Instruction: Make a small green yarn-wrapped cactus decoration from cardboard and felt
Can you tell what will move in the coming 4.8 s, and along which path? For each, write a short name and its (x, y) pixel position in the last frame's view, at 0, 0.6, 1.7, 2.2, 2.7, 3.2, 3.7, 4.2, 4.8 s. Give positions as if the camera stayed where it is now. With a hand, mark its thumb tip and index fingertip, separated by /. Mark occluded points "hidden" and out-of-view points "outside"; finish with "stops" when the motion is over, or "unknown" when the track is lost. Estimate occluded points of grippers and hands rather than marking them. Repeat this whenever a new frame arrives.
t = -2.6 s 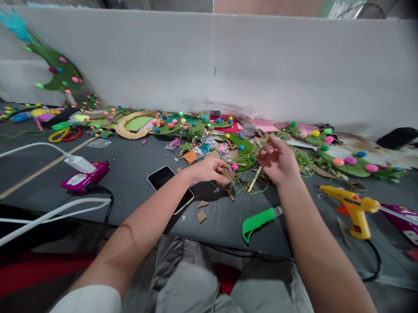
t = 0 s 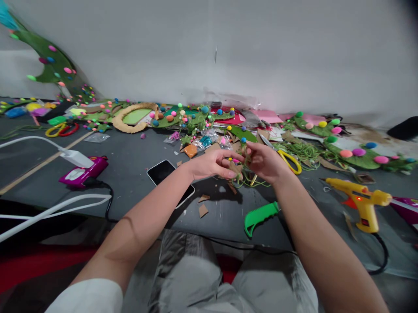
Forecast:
small brown cardboard cutout: (233, 167) (233, 169) (235, 163) (232, 170) (231, 168) (228, 166) (226, 163) (224, 155) (225, 147)
left hand: (238, 177)/(246, 161) (236, 179)/(247, 159) (235, 171)/(239, 161) (233, 179)/(238, 170) (233, 178)/(236, 169) (229, 176)/(234, 167) (228, 173)/(232, 165) (228, 163)/(229, 154) (229, 151)/(227, 143)
right hand: (245, 141)/(250, 151) (258, 137)/(258, 147) (246, 148)/(245, 152) (259, 134)/(258, 138) (254, 149)/(247, 139) (234, 164)/(239, 172) (237, 159)/(240, 165) (237, 157)/(237, 159) (291, 182)/(287, 182)

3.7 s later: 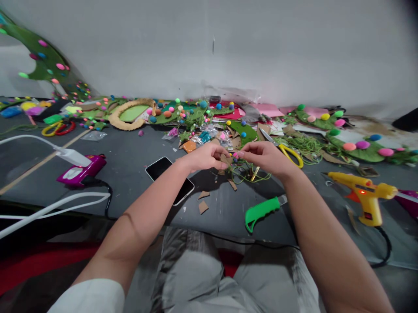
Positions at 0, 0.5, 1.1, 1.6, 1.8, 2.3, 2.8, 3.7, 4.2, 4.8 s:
small brown cardboard cutout: (226, 159) (223, 151) (225, 143) (227, 143) (229, 143) (230, 143) (229, 144) (231, 143) (222, 141) (228, 146)
yellow hot glue gun: (366, 192) (366, 192) (366, 192) (366, 192) (366, 192) (373, 172) (278, 166) (273, 165) (289, 164) (331, 171)
left hand: (228, 169)/(231, 161) (228, 158)/(229, 150) (228, 146)/(226, 138) (229, 143)/(227, 138) (230, 144)/(228, 138) (235, 148)/(232, 142) (236, 150)/(234, 144) (235, 152)/(235, 145) (228, 144)/(225, 137) (232, 153)/(231, 143)
right hand: (237, 154)/(240, 160) (237, 152)/(237, 154) (293, 177)/(288, 177) (293, 186)/(293, 184) (327, 206)/(347, 223) (336, 179)/(341, 183) (262, 173)/(265, 181) (257, 171)/(259, 179) (274, 171)/(274, 167) (326, 183)/(338, 180)

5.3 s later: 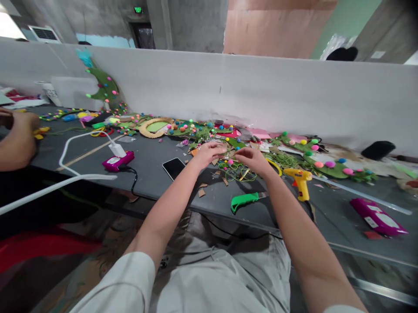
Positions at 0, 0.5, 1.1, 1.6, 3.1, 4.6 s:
green yarn strand: (238, 170) (233, 172) (230, 170) (230, 169) (233, 171) (233, 171)

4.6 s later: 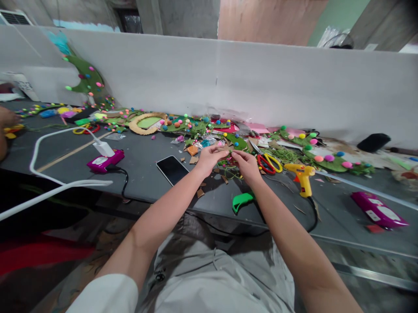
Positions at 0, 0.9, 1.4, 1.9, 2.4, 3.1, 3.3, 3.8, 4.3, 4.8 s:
small brown cardboard cutout: (228, 151) (228, 150) (227, 158) (227, 158) (223, 158) (215, 152) (217, 152) (224, 157) (221, 156) (224, 159)
left hand: (231, 152)/(227, 149) (228, 152)/(227, 148) (228, 163)/(230, 157) (229, 164)/(230, 158) (228, 166)/(230, 159) (221, 157)/(219, 153) (221, 157)/(221, 153) (228, 163)/(229, 158) (224, 162)/(226, 158) (228, 166)/(229, 161)
right hand: (231, 153)/(228, 152) (235, 155)/(232, 146) (236, 155)/(234, 160) (235, 158)/(232, 152) (233, 156)/(234, 159) (257, 149)/(257, 156) (252, 162)/(251, 165) (230, 163)/(228, 160) (231, 167)/(228, 165) (230, 165)/(230, 165)

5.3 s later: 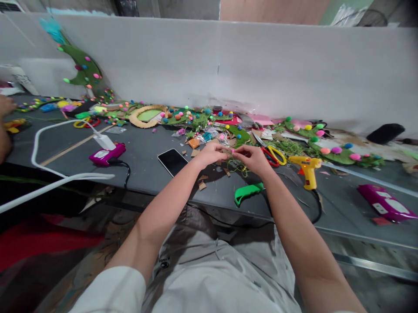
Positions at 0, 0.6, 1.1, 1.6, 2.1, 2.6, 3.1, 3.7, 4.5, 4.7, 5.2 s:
left hand: (231, 157)/(233, 152) (232, 156)/(233, 151) (231, 155)/(231, 149) (230, 153)/(230, 148) (229, 149)/(229, 145) (230, 148)/(228, 144) (227, 151)/(228, 145) (232, 154)/(233, 147) (229, 149)/(228, 144) stops
right hand: (232, 154)/(233, 155) (243, 142)/(246, 153) (239, 145)/(240, 149) (232, 153)/(231, 151) (231, 153)/(231, 153) (230, 154)/(228, 156) (229, 155)/(229, 155) (235, 148)/(235, 152) (229, 155)/(227, 158) (229, 155)/(227, 157) (232, 150)/(231, 151)

